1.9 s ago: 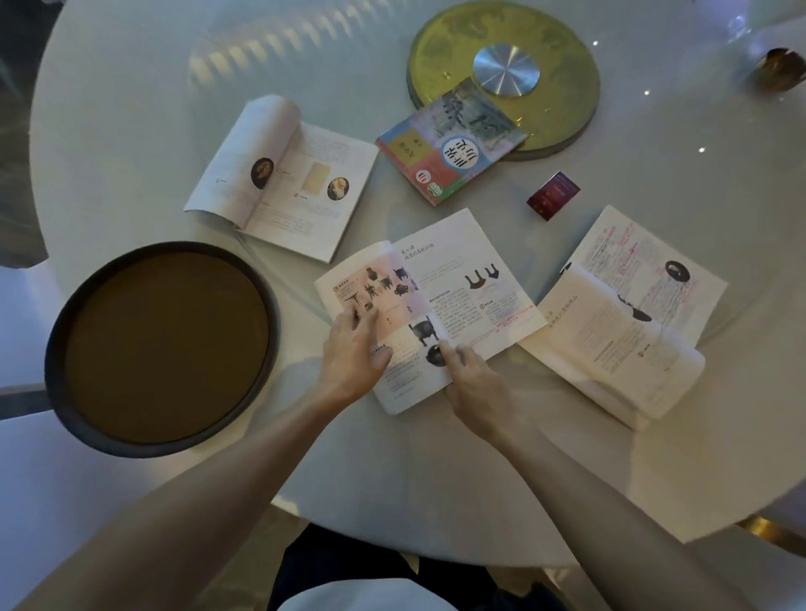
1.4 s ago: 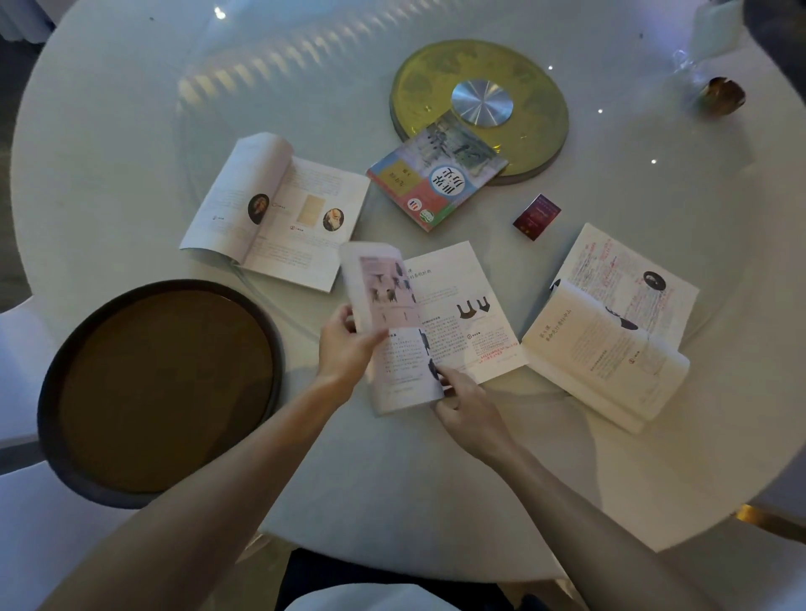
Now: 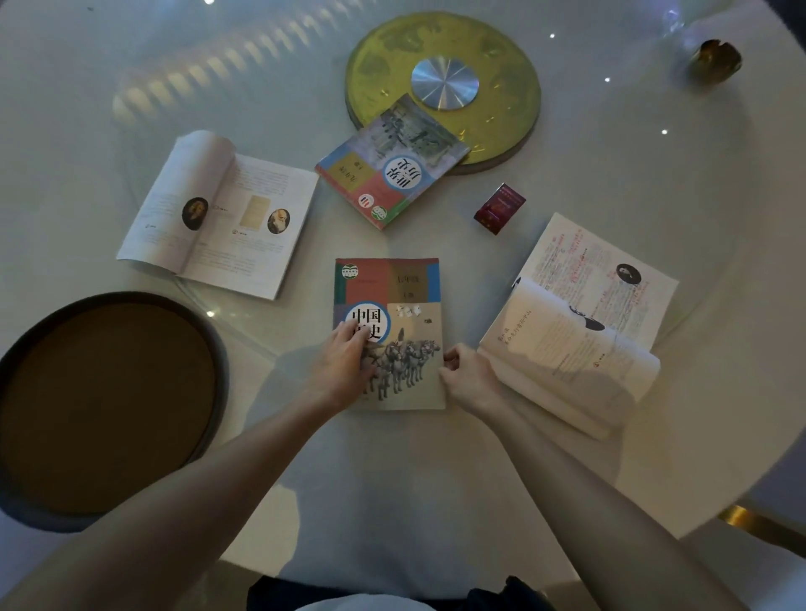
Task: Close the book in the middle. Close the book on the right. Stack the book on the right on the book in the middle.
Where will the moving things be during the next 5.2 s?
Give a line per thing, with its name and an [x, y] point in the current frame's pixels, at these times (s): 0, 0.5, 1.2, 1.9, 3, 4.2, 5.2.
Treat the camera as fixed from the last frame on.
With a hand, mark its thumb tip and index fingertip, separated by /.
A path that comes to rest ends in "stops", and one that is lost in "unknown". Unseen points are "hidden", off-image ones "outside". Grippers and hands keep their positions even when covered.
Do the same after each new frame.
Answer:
history textbook with ochre relief cover: [579, 322] [575, 319] [570, 325] [556, 337] [540, 329] [418, 334] [394, 336]
left hand: [374, 364]/[367, 331] [483, 341]/[465, 317] [520, 310]/[507, 314] [502, 294]/[497, 289] [537, 333]/[523, 341] [377, 323]/[374, 311] [353, 339]/[344, 322]
right hand: [440, 368]/[442, 363] [562, 362]/[565, 343] [644, 388]/[651, 368] [656, 411]/[630, 383] [609, 329]/[620, 325] [465, 347]/[465, 348] [431, 340]/[437, 341]

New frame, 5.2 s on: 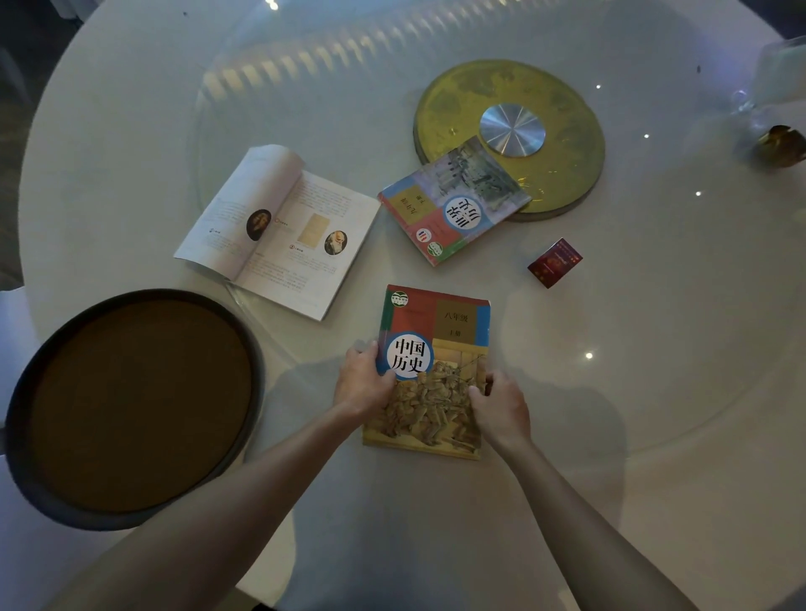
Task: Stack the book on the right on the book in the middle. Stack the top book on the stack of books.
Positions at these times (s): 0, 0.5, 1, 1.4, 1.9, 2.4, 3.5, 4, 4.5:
history textbook with warship cover: [455, 200] [455, 200] [451, 197] [451, 202] [459, 195] [440, 267] [429, 365] stops
left hand: [397, 373]/[388, 354] [400, 281]/[384, 267] [433, 244]/[433, 251] [431, 240]/[415, 242] [415, 229]/[397, 228] [420, 273]/[399, 259] [385, 362]/[392, 335] [385, 358]/[383, 328] [367, 330]/[361, 308]
right hand: [473, 386]/[478, 387] [481, 304]/[492, 291] [507, 207]/[519, 187] [507, 205]/[527, 194] [526, 205]/[526, 202] [473, 314]/[470, 306] [475, 411]/[487, 413] [480, 394]/[482, 402] [445, 344]/[461, 331]

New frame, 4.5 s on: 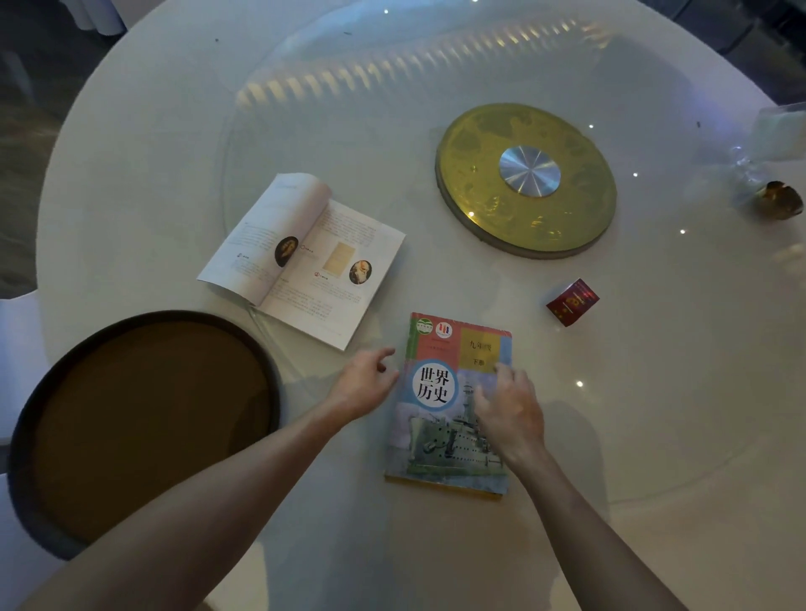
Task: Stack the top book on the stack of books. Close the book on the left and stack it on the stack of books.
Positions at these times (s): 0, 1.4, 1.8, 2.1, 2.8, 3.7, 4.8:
history textbook with plain beige cover: [304, 259] [338, 277] [344, 298] [345, 313] [410, 319] [458, 407] [480, 385]
left hand: [392, 363]/[385, 339] [303, 321]/[309, 308] [296, 319]/[280, 300] [307, 324]/[299, 320] [370, 334]/[374, 310] [407, 428]/[409, 417] [432, 400]/[437, 391]
right hand: [470, 381]/[485, 367] [344, 349]/[343, 316] [379, 353]/[370, 344] [365, 340]/[381, 335] [452, 349]/[450, 349] [505, 436]/[500, 441] [523, 413]/[513, 423]

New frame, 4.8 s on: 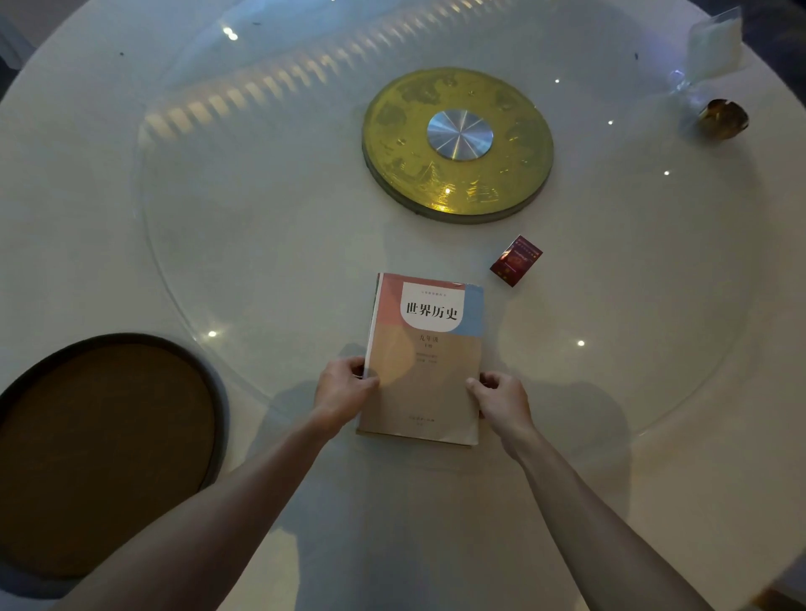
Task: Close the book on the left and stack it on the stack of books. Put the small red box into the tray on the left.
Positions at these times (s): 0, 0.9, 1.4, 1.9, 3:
small red box: [516, 261] [518, 259] [506, 259] [353, 282] [143, 435]
left hand: [374, 381]/[381, 371] [502, 260]/[490, 246] [498, 258]/[488, 260] [344, 295]/[336, 288] [122, 453]/[117, 448]
right hand: [466, 380]/[462, 391] [538, 281]/[546, 274] [515, 268]/[515, 266] [362, 296]/[361, 286] [137, 439]/[153, 426]

